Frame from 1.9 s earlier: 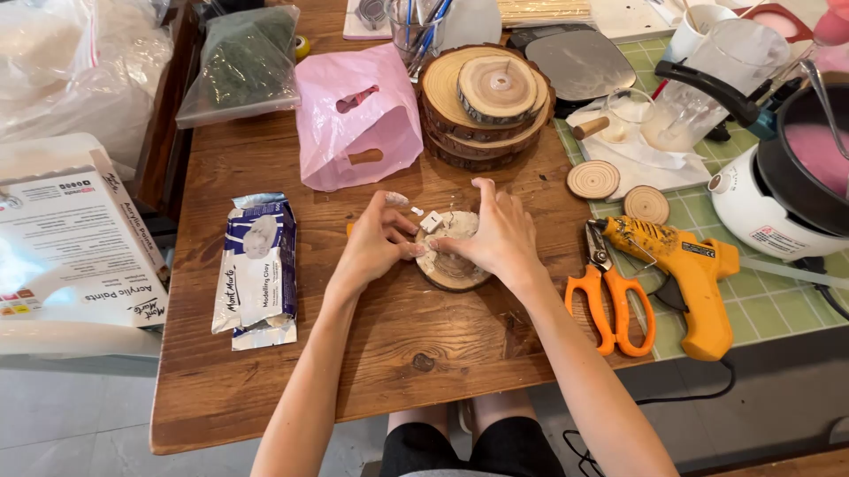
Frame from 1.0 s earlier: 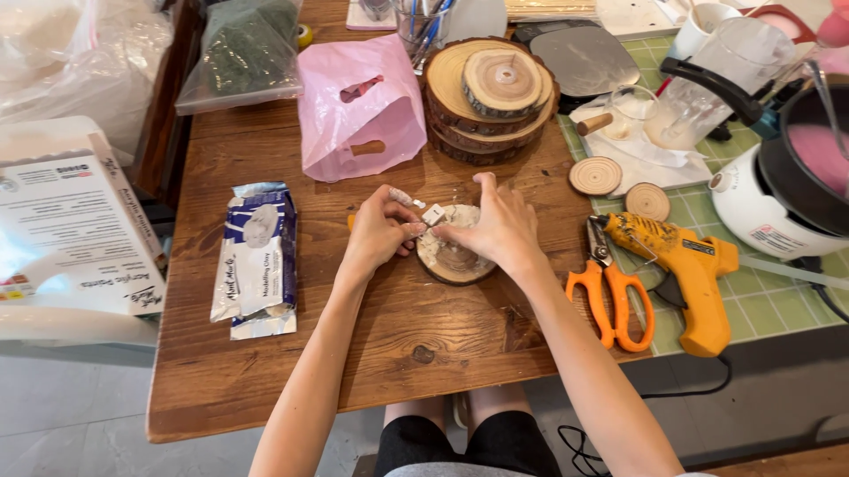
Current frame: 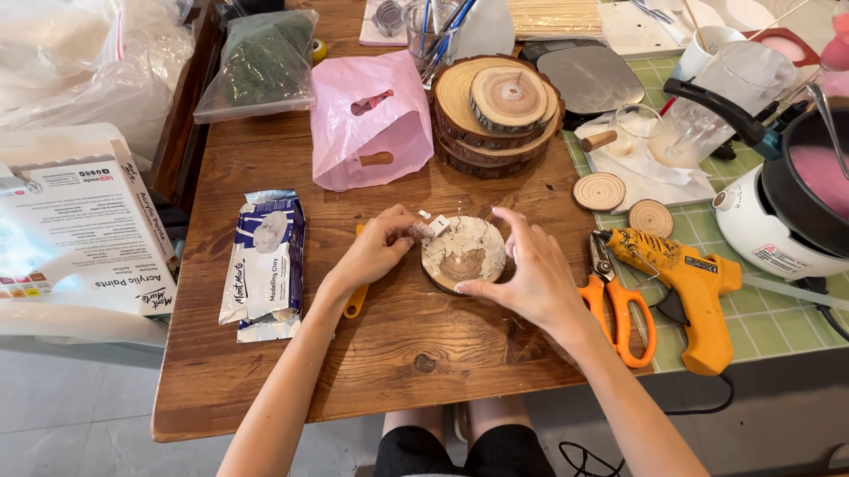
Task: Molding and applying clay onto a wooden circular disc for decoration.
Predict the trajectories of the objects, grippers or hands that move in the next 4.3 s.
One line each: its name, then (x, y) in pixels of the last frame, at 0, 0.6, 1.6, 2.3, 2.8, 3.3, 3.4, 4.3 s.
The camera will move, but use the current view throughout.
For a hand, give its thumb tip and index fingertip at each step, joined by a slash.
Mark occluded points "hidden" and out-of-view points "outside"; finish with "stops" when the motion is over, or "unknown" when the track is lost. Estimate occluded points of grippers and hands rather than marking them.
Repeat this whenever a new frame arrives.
left hand: (410, 242)/(428, 227) (403, 242)/(415, 230) (392, 263)/(411, 252) (401, 275)/(412, 261) (399, 279)/(410, 261) (402, 276)/(409, 264) (400, 275)/(407, 264) (404, 283)/(412, 268)
right hand: (460, 291)/(498, 209) (448, 299)/(452, 239) (430, 307)/(433, 236) (436, 310)/(435, 240) stops

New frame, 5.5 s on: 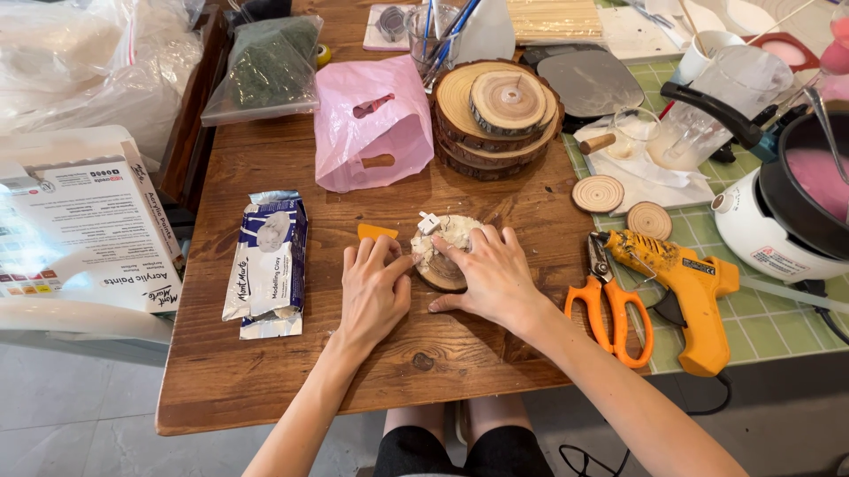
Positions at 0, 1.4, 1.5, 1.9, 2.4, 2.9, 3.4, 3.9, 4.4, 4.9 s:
left hand: (401, 276)/(411, 257) (395, 220)/(385, 200) (395, 220)/(384, 191) (396, 221)/(388, 199) (398, 220)/(389, 206) stops
right hand: (432, 313)/(436, 238) (430, 319)/(437, 232) (429, 317)/(444, 221) (424, 317)/(436, 225) (423, 316)/(434, 223) (422, 318)/(436, 226) (424, 316)/(436, 227) (430, 315)/(449, 226) (425, 309)/(429, 223) (425, 303)/(431, 223)

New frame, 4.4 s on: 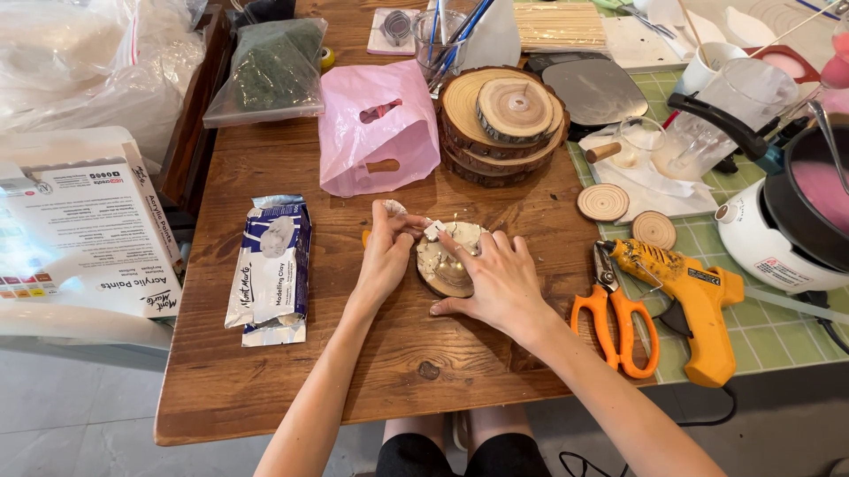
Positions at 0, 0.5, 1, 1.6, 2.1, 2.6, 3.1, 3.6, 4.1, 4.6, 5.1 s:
clay-covered round wood slice: (454, 260) (454, 258) (457, 261) (456, 261) (467, 263) stops
lump of white modelling clay: (394, 208) (393, 208) (396, 208) (394, 204) (527, 167) (488, 201) (516, 238) (525, 282) (519, 278) (511, 284) (505, 287)
left hand: (406, 232)/(398, 217) (405, 234)/(399, 214) (406, 234)/(402, 214) (405, 232)/(401, 208) (510, 210)/(502, 157) (476, 205)/(481, 195) (475, 203)/(485, 205) (449, 287)/(447, 278) (461, 285)/(461, 245) (459, 275)/(468, 259) (458, 280)/(459, 265)
right hand: (432, 317)/(438, 231) (432, 312)/(440, 231) (438, 327)/(453, 241) (430, 323)/(443, 229) (540, 166)/(523, 149) (497, 200)/(486, 191) (531, 229)/(510, 215) (499, 272)/(495, 269) (497, 271)/(492, 254) (488, 277)/(478, 250) (478, 285)/(478, 256)

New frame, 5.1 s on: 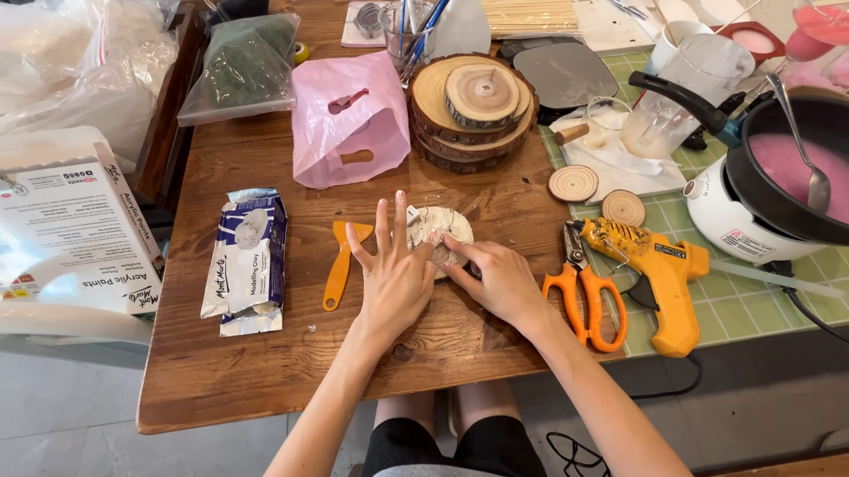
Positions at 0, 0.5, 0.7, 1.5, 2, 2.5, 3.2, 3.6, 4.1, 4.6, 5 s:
lump of white modelling clay: (475, 269) hidden hidden hidden hidden hidden hidden hidden (488, 247) (480, 222) (483, 227)
left hand: (429, 264)/(431, 250) (429, 269)/(427, 236) (430, 271)/(429, 243) (428, 282)/(419, 253) (431, 274)/(423, 239) (440, 284)/(432, 256) (439, 289)/(423, 252) (441, 287)/(421, 260) (451, 265)/(447, 239) (468, 230)/(475, 216) (478, 227)/(476, 223)
right hand: (447, 268)/(448, 240) (450, 272)/(450, 237) (446, 276)/(448, 241) (444, 285)/(446, 238) (447, 282)/(446, 237) (448, 283)/(447, 238) (446, 283)/(447, 238) (449, 283)/(449, 240) (504, 246)/(485, 228) (491, 222)/(472, 219) (500, 225)/(479, 225)

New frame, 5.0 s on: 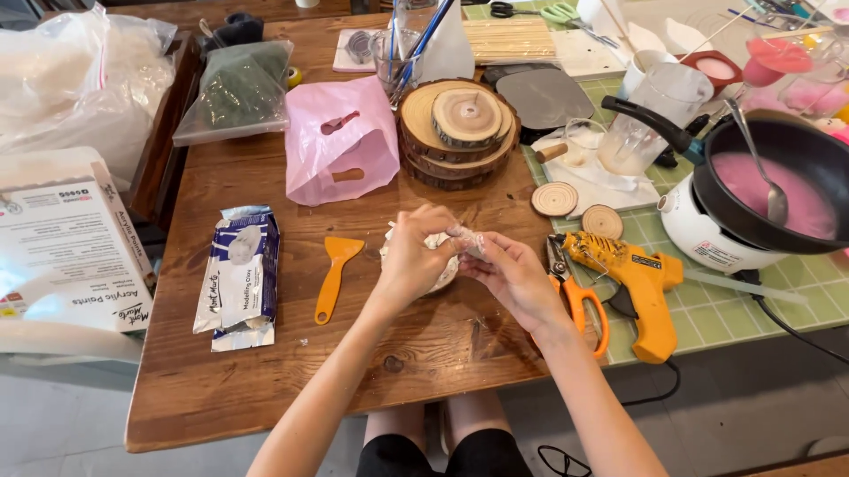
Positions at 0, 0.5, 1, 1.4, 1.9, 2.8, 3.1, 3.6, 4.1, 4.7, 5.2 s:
lump of white modelling clay: (471, 242) (506, 260) (482, 270) (481, 264) (481, 262) (480, 259) (483, 257) (479, 255) (480, 262) (452, 330) (438, 323)
left hand: (466, 243)/(464, 239) (412, 207)/(413, 208) (465, 305)/(437, 247) (466, 299)/(438, 255) (455, 305)/(435, 280) (442, 307)/(429, 267) (448, 306)/(433, 272) (418, 295)/(414, 271) (434, 305)/(435, 282) (443, 339)/(446, 323) (418, 314)/(418, 314)
right hand: (487, 241)/(468, 240) (511, 256)/(501, 252) (474, 281)/(458, 248) (467, 280)/(452, 255) (468, 285)/(451, 253) (460, 274)/(451, 252) (460, 270)/(451, 247) (462, 274)/(444, 254) (471, 283)/(446, 263) (462, 325)/(444, 314) (446, 321)/(430, 313)

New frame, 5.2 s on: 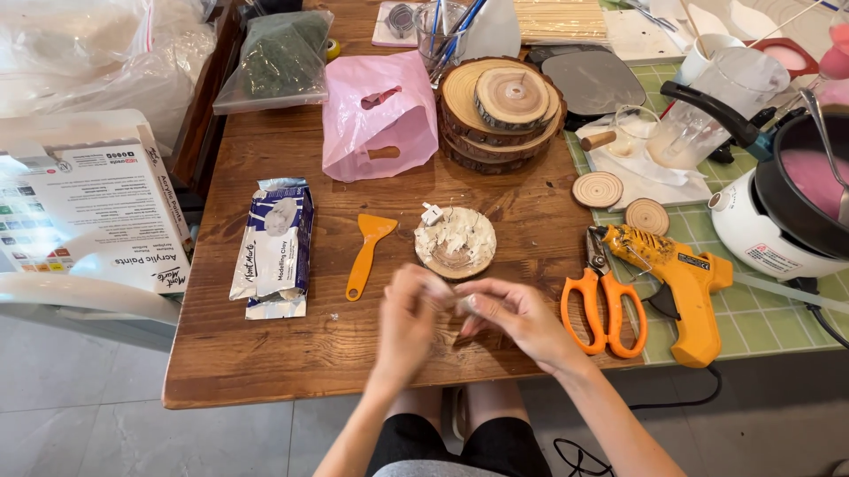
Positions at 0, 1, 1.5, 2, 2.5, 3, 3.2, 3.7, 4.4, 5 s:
left hand: (444, 295)/(444, 295) (410, 251)/(433, 241) (408, 250)/(432, 241) (406, 258)/(432, 242) (399, 248)/(428, 236) (404, 247)/(430, 239) (402, 247)/(418, 235) (400, 248)/(419, 241) (386, 254)/(414, 247) (397, 257)/(416, 249)
right hand: (473, 305)/(456, 295) (444, 279)/(453, 226) (441, 278)/(452, 237) (440, 275)/(450, 240) (450, 271)/(452, 228) (448, 272)/(443, 245) (452, 270)/(448, 229) (449, 277)/(443, 244) (445, 272)/(442, 240) (456, 271)/(447, 250)

